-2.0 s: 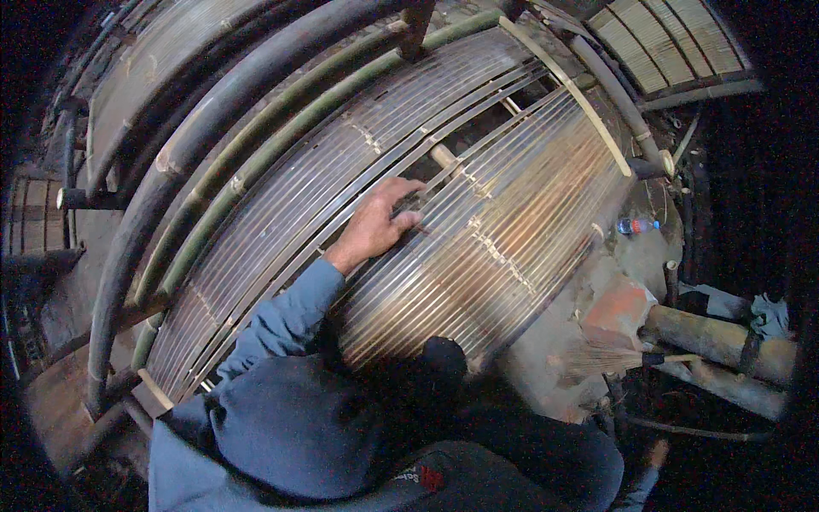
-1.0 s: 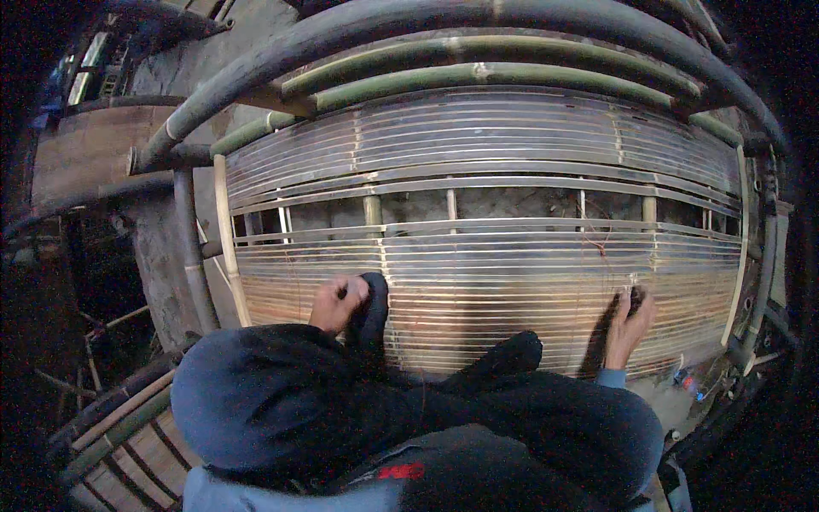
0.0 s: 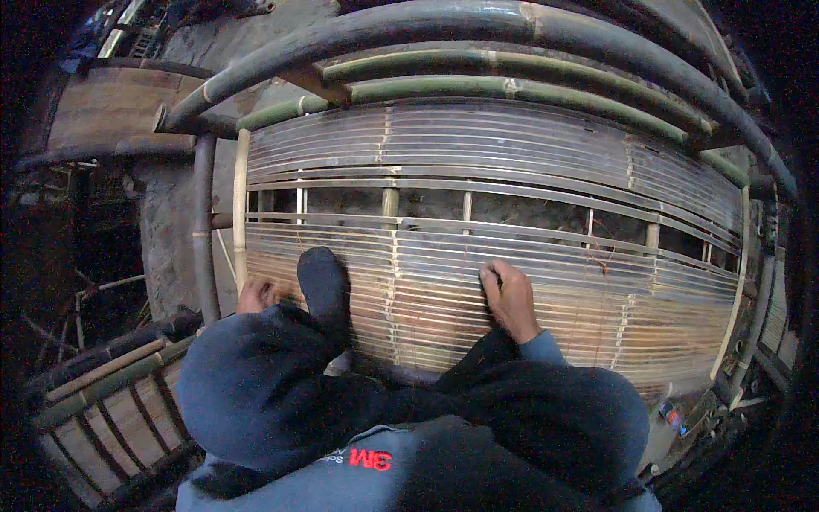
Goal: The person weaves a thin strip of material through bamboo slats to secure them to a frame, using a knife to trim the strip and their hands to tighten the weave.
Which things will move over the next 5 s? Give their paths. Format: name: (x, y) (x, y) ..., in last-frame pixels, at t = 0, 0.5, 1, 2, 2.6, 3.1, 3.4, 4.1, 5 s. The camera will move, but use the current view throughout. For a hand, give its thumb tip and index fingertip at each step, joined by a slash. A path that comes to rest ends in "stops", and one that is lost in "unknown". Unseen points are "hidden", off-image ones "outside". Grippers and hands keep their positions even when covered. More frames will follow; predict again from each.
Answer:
thin reddish binding strip: (484, 265) (419, 240) (418, 235) (435, 274) (451, 247) (433, 298) (436, 314) (487, 351) (487, 226)
long narrow bamboo slat: (486, 227) (476, 227) (468, 227) (474, 226) (474, 226) (474, 226) (474, 226) (474, 226) (480, 243)
left hand: (279, 292)/(273, 287) (405, 229)/(403, 223) (408, 230)/(406, 225) (431, 230)/(432, 223) (414, 236)/(425, 225) (400, 247)/(410, 241) (421, 258)/(432, 252) (479, 322)/(482, 312) (468, 224)/(470, 215)
right hand: (485, 271)/(487, 270) (430, 249)/(428, 249) (433, 234)/(431, 243) (430, 329)/(447, 329) (471, 265)/(478, 264) (440, 372)/(463, 376) (433, 376)/(443, 378) (528, 496)/(523, 492) (507, 231)/(511, 230)

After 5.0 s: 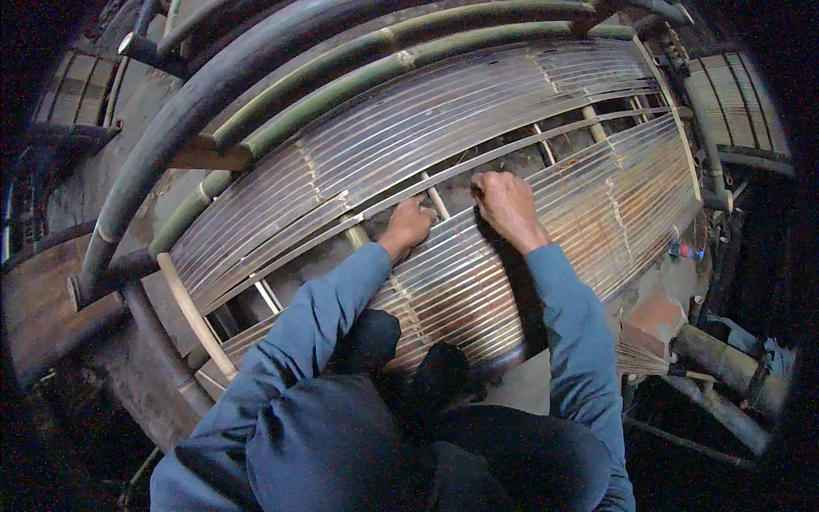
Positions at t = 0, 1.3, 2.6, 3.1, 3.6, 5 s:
thin reddish binding strip: (454, 201) (488, 218) (536, 276) (499, 265) (483, 260) hidden
left hand: (433, 211)/(428, 201) (440, 219)/(437, 216) (526, 266)/(508, 272) (462, 234)/(465, 240) (401, 218)/(406, 223) (274, 323)/(268, 314)
right hand: (481, 193)/(483, 191) (550, 245)/(557, 233) (649, 455)/(666, 448) (542, 293)/(537, 296) (542, 307)/(536, 316) (600, 190)/(599, 182)

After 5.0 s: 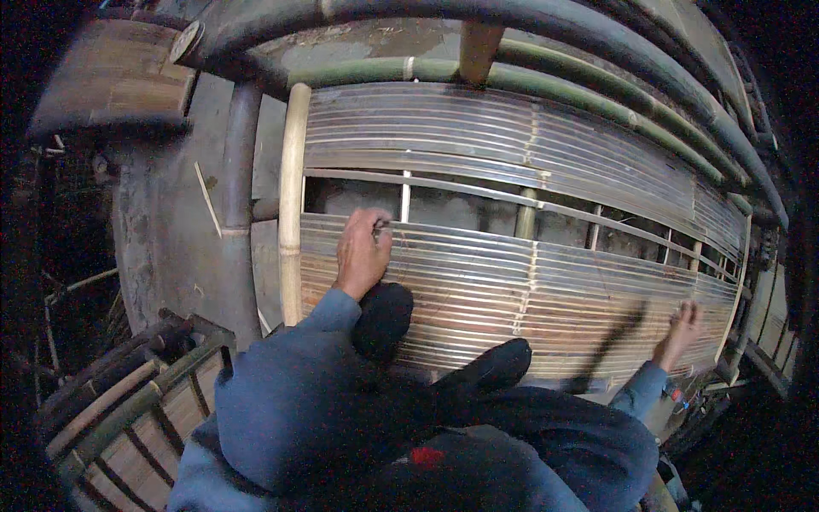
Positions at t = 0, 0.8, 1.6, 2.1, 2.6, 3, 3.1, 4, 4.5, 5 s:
thin reddish binding strip: hidden (413, 254) (432, 236) (500, 262) (523, 285) (541, 251) (542, 303) (536, 212) (550, 292) (562, 357)
left hand: (387, 230)/(390, 217) (372, 229)/(360, 202) (373, 259)/(353, 211) (433, 254)/(435, 221) (448, 256)/(444, 257) (461, 228)/(449, 233) (458, 219)/(445, 230) (377, 238)/(389, 243) (352, 260)/(359, 238) (461, 315)/(459, 306)
right hand: (683, 302)/(684, 296) (418, 251)/(436, 252) (457, 235)/(455, 236) (540, 263)/(542, 279) (549, 295)/(552, 308) (592, 233)/(597, 240) (599, 227)/(606, 232) (618, 186)/(623, 178) (731, 333)/(725, 332) (644, 410)/(667, 387)

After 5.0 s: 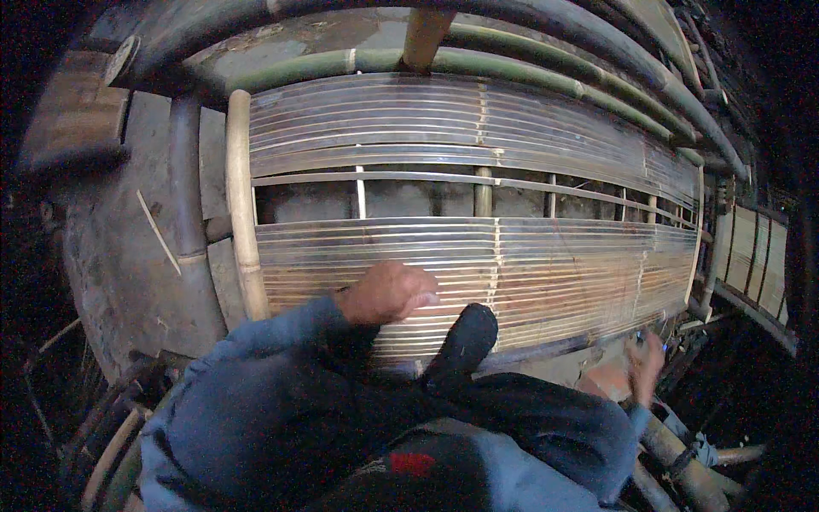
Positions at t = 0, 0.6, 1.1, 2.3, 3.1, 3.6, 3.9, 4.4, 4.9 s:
thin reddish binding strip: (537, 323) (533, 333) (454, 284) (382, 194) (378, 215) (519, 257) (651, 339) (598, 333) (590, 313)
long narrow bamboo slat: (499, 182) (499, 182) (499, 182) (499, 182) (499, 182) (499, 182) (499, 182) (499, 182) (498, 208)
left hand: (433, 301)/(429, 293) (407, 259)/(405, 255) (449, 283)/(446, 274) (354, 205)/(358, 193) (354, 213)/(358, 212) (358, 201)/(362, 200) (394, 230)/(389, 198) (405, 264)/(405, 258) (356, 224)/(352, 201)
right hand: (624, 356)/(642, 332) (666, 408)/(669, 405) (456, 300)/(452, 279) (392, 200)/(390, 193) (381, 210)/(363, 196) (701, 317)/(698, 295) (727, 364)/(734, 343) (714, 352)/(715, 340) (699, 341)/(699, 329)

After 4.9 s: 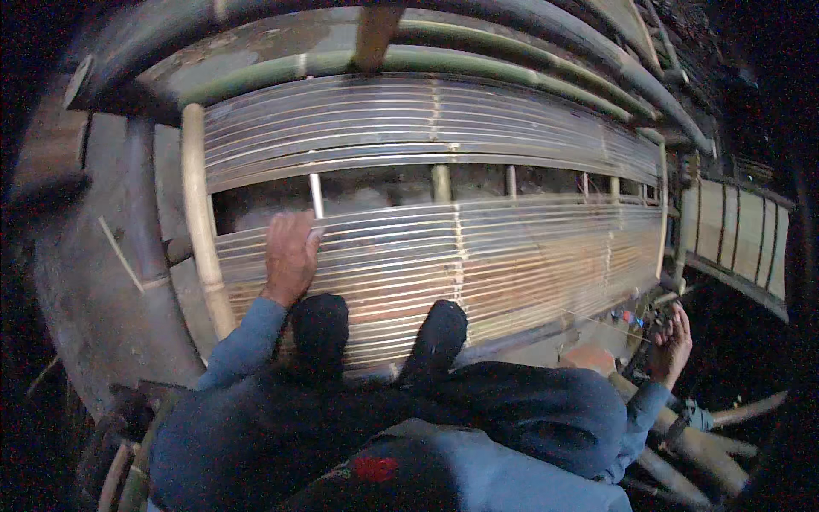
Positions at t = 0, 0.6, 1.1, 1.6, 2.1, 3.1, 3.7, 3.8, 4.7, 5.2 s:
thin reddish binding strip: (563, 301) (390, 237) (341, 207) (325, 200) (395, 216) (362, 217) (325, 205) (326, 205) (350, 239) (331, 213)
left hand: (319, 232)/(313, 209) (310, 218)/(306, 217) (321, 211)/(321, 197) (313, 206)/(314, 202) (326, 213)/(321, 217) (331, 210)/(321, 212) (291, 193)/(294, 185) (293, 193)/(296, 184) (340, 243)/(340, 240) (315, 224)/(320, 212)
right hand: (678, 317)/(677, 306) (516, 238)/(518, 208) (350, 207)/(347, 199) (329, 201)/(316, 197) (599, 244)/(590, 228) (577, 349)/(577, 346) (335, 212)/(344, 216) (335, 207)/(337, 211) (350, 244)/(351, 245) (331, 210)/(326, 218)

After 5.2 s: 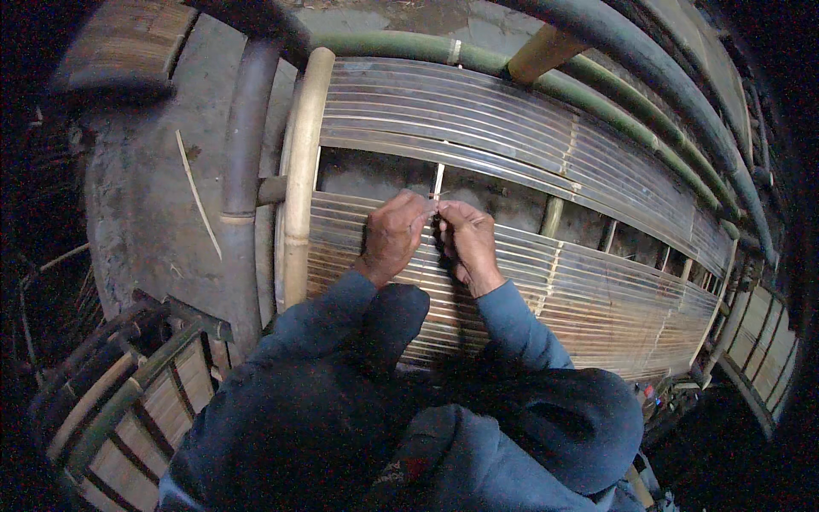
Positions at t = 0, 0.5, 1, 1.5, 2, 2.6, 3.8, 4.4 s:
thin reddish binding strip: (436, 206) (439, 219) (437, 228) (429, 253) (431, 211) (432, 220) (459, 200) hidden
left hand: (424, 214)/(434, 204) (427, 221)/(427, 217) (430, 230)/(435, 232) (432, 249)/(436, 256) (421, 211)/(429, 204) (427, 221)/(424, 219) (364, 181)/(368, 172) (398, 198)/(404, 182)
right hand: (442, 205)/(435, 210) (451, 225)/(450, 222) (445, 229)/(447, 235) (434, 267)/(439, 274) (440, 206)/(435, 217) (438, 226)/(439, 225) (512, 325)/(524, 319) (596, 344)/(595, 342)

